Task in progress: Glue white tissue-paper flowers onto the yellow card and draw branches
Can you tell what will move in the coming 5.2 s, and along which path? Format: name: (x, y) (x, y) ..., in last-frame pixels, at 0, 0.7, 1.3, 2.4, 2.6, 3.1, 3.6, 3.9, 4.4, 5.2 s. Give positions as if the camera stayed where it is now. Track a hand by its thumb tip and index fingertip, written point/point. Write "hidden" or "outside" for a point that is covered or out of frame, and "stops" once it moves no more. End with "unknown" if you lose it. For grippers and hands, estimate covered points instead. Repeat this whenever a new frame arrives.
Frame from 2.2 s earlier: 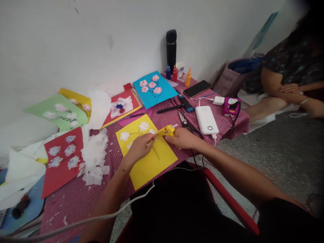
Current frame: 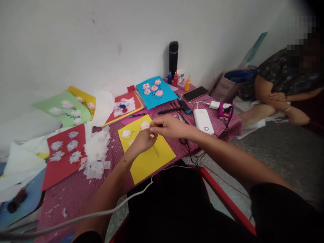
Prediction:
left hand: (155, 137)/(155, 138) (158, 130)/(158, 134) (154, 129)/(157, 129) (155, 132)/(155, 133) (154, 132)/(155, 133) (156, 132)/(157, 132) (154, 132)/(156, 133) (154, 132)/(156, 131) (154, 132)/(156, 133) (155, 132)/(155, 134)
right hand: (152, 130)/(151, 132) (165, 118)/(165, 123) (161, 120)/(161, 125) (162, 121)/(162, 126) (162, 120)/(163, 126) (163, 120)/(163, 126) (164, 119)/(164, 125) (163, 120)/(163, 125) (164, 122)/(162, 124) (165, 119)/(164, 123)

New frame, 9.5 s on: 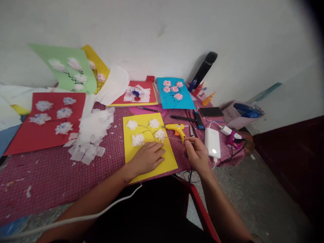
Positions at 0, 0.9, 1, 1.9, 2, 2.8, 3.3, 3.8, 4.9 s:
thin wooden stick: hidden (190, 141) (191, 141) (185, 139) (185, 139) (182, 136) (180, 134) (181, 134) (186, 141)
left hand: (164, 159)/(164, 154) (164, 159)/(164, 155) (164, 159)/(164, 154) (164, 159)/(164, 155) (164, 159)/(164, 156) (164, 160)/(164, 156) (166, 158)/(168, 150) (169, 152)/(170, 143) (162, 161)/(162, 155)

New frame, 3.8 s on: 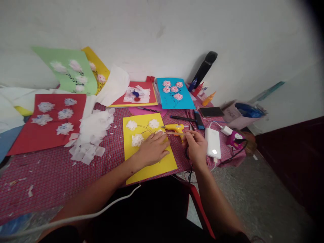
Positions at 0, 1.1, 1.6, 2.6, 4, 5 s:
thin wooden stick: (180, 134) (185, 141) (180, 142) (182, 143) (172, 143) (170, 142)
left hand: (168, 152)/(169, 143) (161, 161)/(161, 155) (164, 160)/(165, 150) (165, 160)/(166, 150) (162, 160)/(163, 152) (162, 160)/(163, 152)
right hand: (187, 132)/(185, 133) (192, 144)/(190, 142) (184, 146)/(182, 143) (188, 147)/(185, 144) (178, 148)/(176, 146) (173, 143)/(169, 143)

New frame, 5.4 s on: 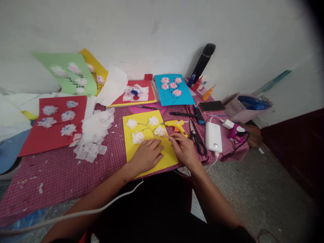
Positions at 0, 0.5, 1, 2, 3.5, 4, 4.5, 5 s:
thin wooden stick: (170, 137) (170, 137) (171, 137) (180, 147) (165, 138) stops
left hand: (162, 155)/(163, 148) (164, 155)/(165, 147) (164, 155)/(165, 146) (159, 162)/(161, 154) (127, 168)/(129, 163) stops
right hand: (171, 139)/(168, 138) (171, 139)/(167, 138) (171, 140)/(168, 138) (177, 147)/(174, 144) (169, 144)/(168, 140) (168, 142)/(166, 138) stops

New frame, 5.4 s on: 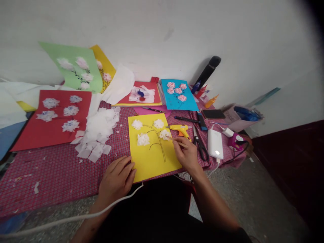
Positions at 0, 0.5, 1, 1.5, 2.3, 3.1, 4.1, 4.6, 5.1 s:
thin wooden stick: (175, 140) (177, 140) (176, 140) (176, 140) (173, 153) stops
left hand: (132, 170)/(135, 164) (132, 170)/(135, 164) (132, 170)/(135, 164) (132, 170)/(135, 164) (143, 170)/(145, 167) (162, 141)/(167, 135) (160, 143)/(167, 137) stops
right hand: (175, 142)/(172, 141) (176, 141)/(173, 141) (175, 140)/(173, 140) (176, 140)/(173, 140) (174, 169)/(169, 157) (184, 136)/(186, 135) (183, 135)/(190, 140) (179, 137)/(181, 141) (176, 136)/(178, 139)

